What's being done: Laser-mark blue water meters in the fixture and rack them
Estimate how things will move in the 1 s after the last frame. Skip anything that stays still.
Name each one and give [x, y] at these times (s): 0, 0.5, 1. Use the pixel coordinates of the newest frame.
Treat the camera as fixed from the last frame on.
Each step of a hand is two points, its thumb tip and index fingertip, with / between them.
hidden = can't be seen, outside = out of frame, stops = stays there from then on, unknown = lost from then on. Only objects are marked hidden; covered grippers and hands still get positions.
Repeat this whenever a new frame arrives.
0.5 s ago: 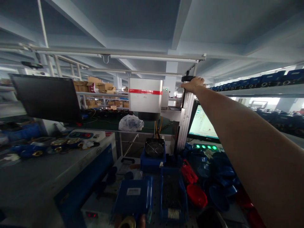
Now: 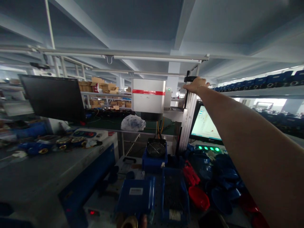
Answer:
right hand: [184, 88]/[198, 79] [186, 97]/[192, 85] outside/[146, 226]

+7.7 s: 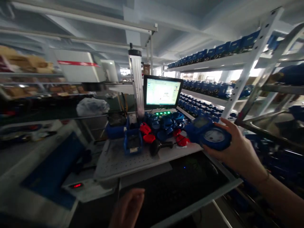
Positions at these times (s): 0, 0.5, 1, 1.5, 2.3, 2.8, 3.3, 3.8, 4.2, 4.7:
blue water meter: [209, 134] [92, 156] [102, 132] [111, 131] [113, 129] [113, 132] stops
right hand: [204, 144]/[219, 118] [92, 160]/[100, 137] [112, 135]/[106, 130] [118, 129]/[117, 124] [119, 125]/[119, 129] [125, 179]/[124, 183] [126, 176]/[123, 180] [117, 158]/[115, 153] [121, 145]/[122, 137] [124, 147]/[122, 140]

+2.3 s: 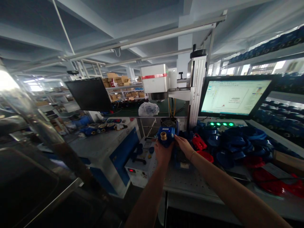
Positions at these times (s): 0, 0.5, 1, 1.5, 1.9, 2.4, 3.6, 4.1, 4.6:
left hand: [172, 143]/[158, 139] [172, 149]/[160, 143] stops
right hand: [173, 134]/[171, 138] [178, 204]/[176, 207] [179, 200]/[174, 202] [169, 171]/[167, 163] [174, 157]/[176, 148] [175, 160]/[174, 150] stops

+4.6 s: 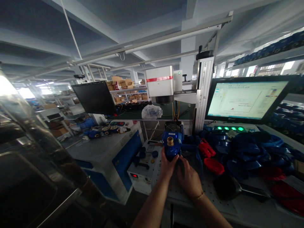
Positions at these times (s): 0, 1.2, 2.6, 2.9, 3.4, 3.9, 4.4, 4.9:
left hand: [176, 155]/[164, 147] [177, 156]/[164, 147] [176, 157]/[163, 148] [176, 157]/[163, 148] [175, 158]/[162, 150] [160, 164]/[157, 160] stops
right hand: [181, 167]/[179, 157] [180, 167]/[179, 157] [176, 167]/[178, 156] [176, 167]/[178, 156] [178, 168]/[178, 156] outside/[201, 223] outside outside

